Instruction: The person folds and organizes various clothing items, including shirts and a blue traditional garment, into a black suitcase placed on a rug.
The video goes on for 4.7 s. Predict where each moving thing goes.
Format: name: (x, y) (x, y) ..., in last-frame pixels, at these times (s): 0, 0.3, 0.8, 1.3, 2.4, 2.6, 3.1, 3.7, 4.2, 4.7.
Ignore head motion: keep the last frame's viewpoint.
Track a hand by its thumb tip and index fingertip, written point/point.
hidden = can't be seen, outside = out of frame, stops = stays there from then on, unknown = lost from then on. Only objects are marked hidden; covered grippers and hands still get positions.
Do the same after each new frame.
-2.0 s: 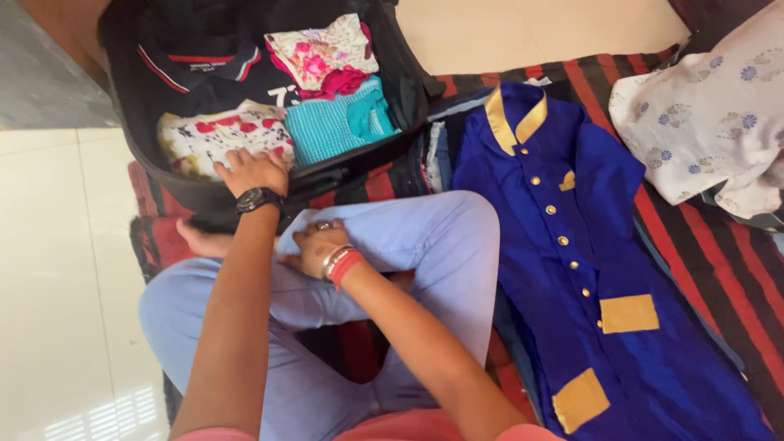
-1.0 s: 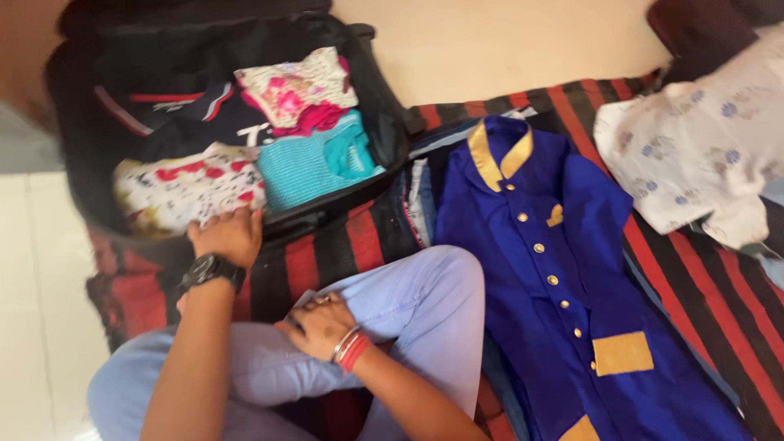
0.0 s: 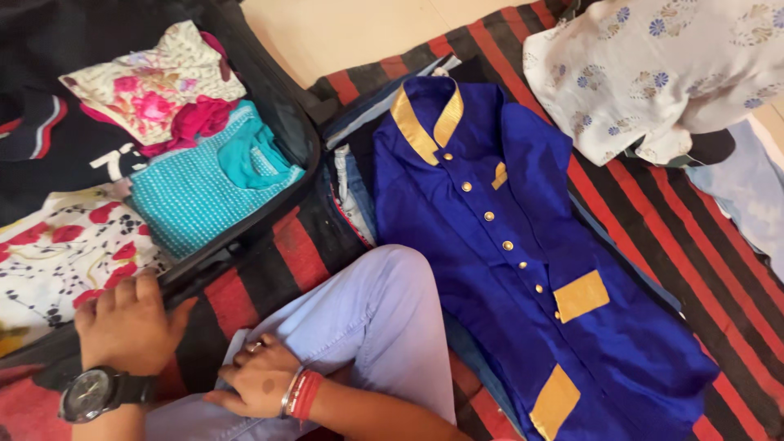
left hand: (190, 304)/(145, 277) (187, 304)/(142, 281) (185, 304)/(139, 280) (185, 309)/(139, 289) (229, 305)/(205, 257) (255, 305)/(250, 269) (259, 309)/(258, 292) (259, 315)/(259, 297) (285, 323)/(286, 304) (359, 318)/(375, 319)
right hand: (212, 402)/(237, 381) (209, 405)/(233, 381) (209, 403)/(234, 381) (348, 199)/(365, 181) (376, 191)/(397, 173) (373, 191)/(387, 175) (378, 177)/(394, 155) (367, 200)/(385, 176) (484, 282)/(492, 278) (368, 368)/(362, 336)

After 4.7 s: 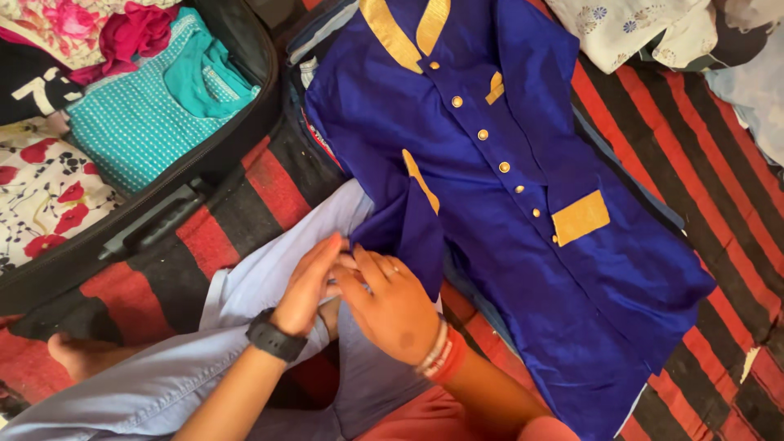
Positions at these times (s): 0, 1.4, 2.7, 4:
blue traditional coat with gold trim: (517, 186) (399, 207) (364, 206) (344, 243)
left hand: (338, 244)/(356, 246) (67, 112)/(128, 128) (313, 334)/(299, 292) (158, 193)/(186, 158)
right hand: (346, 296)/(338, 263) (405, 385)/(401, 350) (410, 254)/(422, 231) (403, 425)/(372, 404)

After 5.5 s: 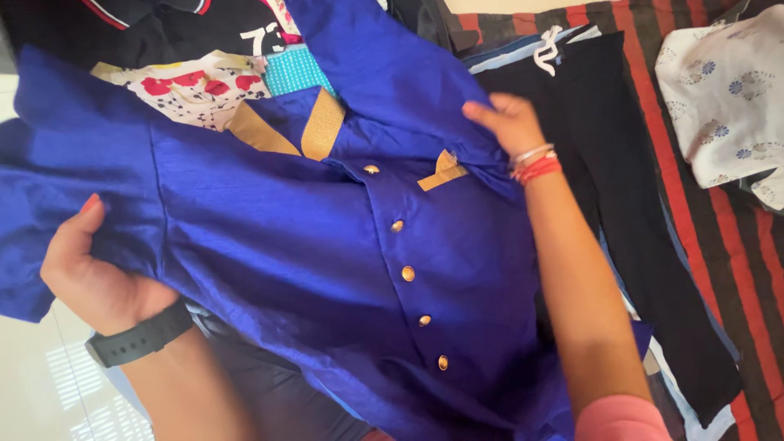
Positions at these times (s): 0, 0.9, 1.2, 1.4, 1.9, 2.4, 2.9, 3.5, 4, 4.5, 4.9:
blue traditional coat with gold trim: (380, 276) (382, 277) (379, 270) (381, 275) (399, 183) (394, 222) (386, 221) (380, 232) (377, 226) (382, 227) (391, 230)
left hand: (87, 212)/(88, 196) (79, 213)/(37, 196) (109, 163)/(57, 137) (40, 182)/(62, 137) outside (53, 75)/(61, 54) (177, 104)/(126, 58) (246, 120)/(259, 86) (223, 113)/(237, 89) (226, 119)/(174, 98) (214, 134)/(144, 74)
right hand: (477, 105)/(477, 99) outside outside (620, 12)/outside outside outside (386, 122)/(357, 67) (512, 81)/(511, 36) (523, 95)/(517, 70) (511, 29)/(529, 4) outside

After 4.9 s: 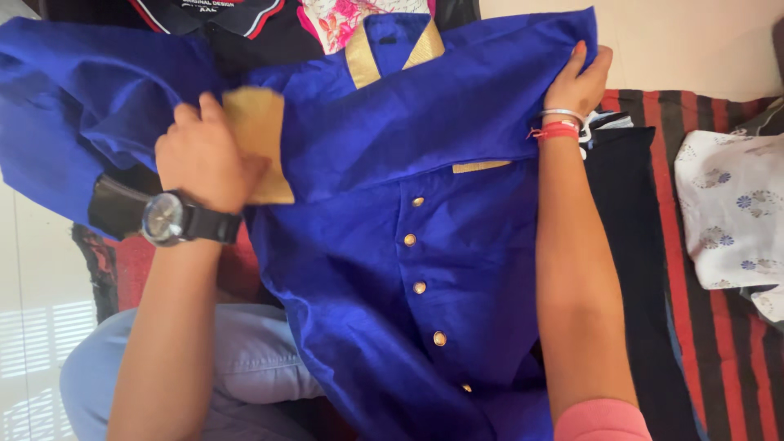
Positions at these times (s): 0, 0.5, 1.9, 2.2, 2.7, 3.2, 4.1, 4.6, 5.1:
blue traditional coat with gold trim: (410, 269) (402, 270) (416, 269) (411, 260) (407, 262) (405, 258) (388, 272) (379, 275) (403, 259)
left hand: (262, 157)/(209, 94) (174, 57)/(131, 17) (287, 160)/(267, 118) (307, 182)/(291, 143) (195, 116)/(139, 65) (128, 156)/(56, 102) (305, 196)/(292, 152) (273, 118)/(255, 144) (260, 95)/(238, 79)
right hand: (579, 42)/(587, 48) (467, 197)/(494, 165) (535, 165)/(576, 133) (521, 64)/(527, 50) (501, 78)/(525, 53) (458, 129)/(483, 88) (391, 206)/(394, 174) (530, 196)/(512, 159) (490, 279)/(480, 232)

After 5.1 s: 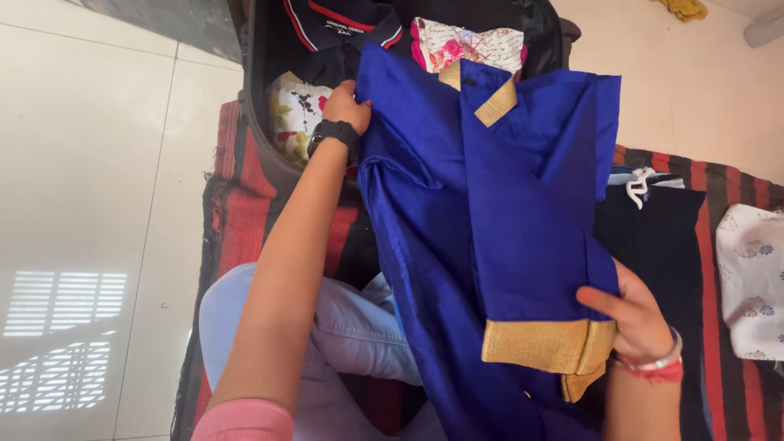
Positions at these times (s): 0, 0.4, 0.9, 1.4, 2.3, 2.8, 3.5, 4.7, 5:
blue traditional coat with gold trim: (484, 263) (481, 257) (486, 262) (486, 268) (479, 268) (482, 267) (488, 268) (485, 274) (489, 282)
left hand: (370, 101)/(353, 86) (368, 105)/(344, 79) (416, 172)/(408, 120) (408, 180)/(395, 128) (407, 156)/(412, 123) (398, 154)/(387, 111) (376, 117)/(347, 86) (421, 163)/(386, 111) (395, 132)/(352, 102)
right hand: (581, 290)/(569, 248) (612, 206)/(587, 193) (693, 172)/(660, 163) (609, 181)/(609, 194) (604, 186)/(609, 198) (731, 305)/(729, 266) (527, 407)/(498, 387) outside/(442, 394) outside/(456, 403)

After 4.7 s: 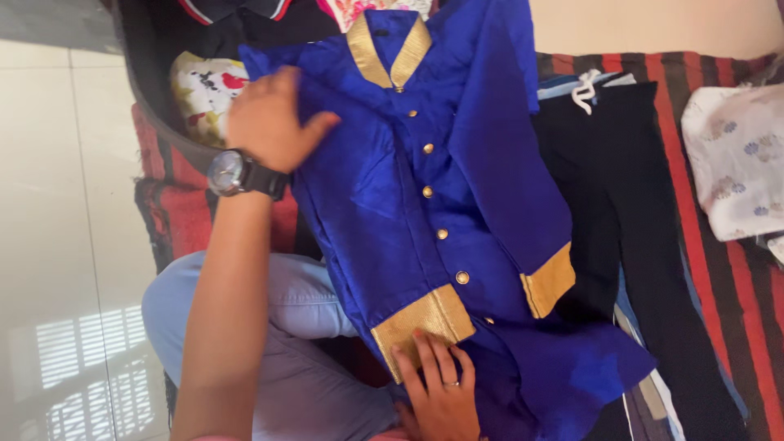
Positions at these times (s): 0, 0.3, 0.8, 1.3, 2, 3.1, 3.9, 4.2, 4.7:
blue traditional coat with gold trim: (441, 227) (444, 233) (455, 228) (484, 207) (501, 198) (505, 198) (458, 179) (481, 187) (460, 199)
left hand: (335, 122)/(289, 74) (311, 97)/(263, 74) (304, 78)/(282, 22) unknown
right hand: (400, 403)/(402, 348) (433, 399)/(422, 354) (464, 412)/(458, 375) (577, 357)/(583, 322) (570, 321)/(560, 311) (561, 273)/(553, 262) (557, 214)/(565, 200) (580, 316)/(623, 294) (571, 397)/(611, 385)

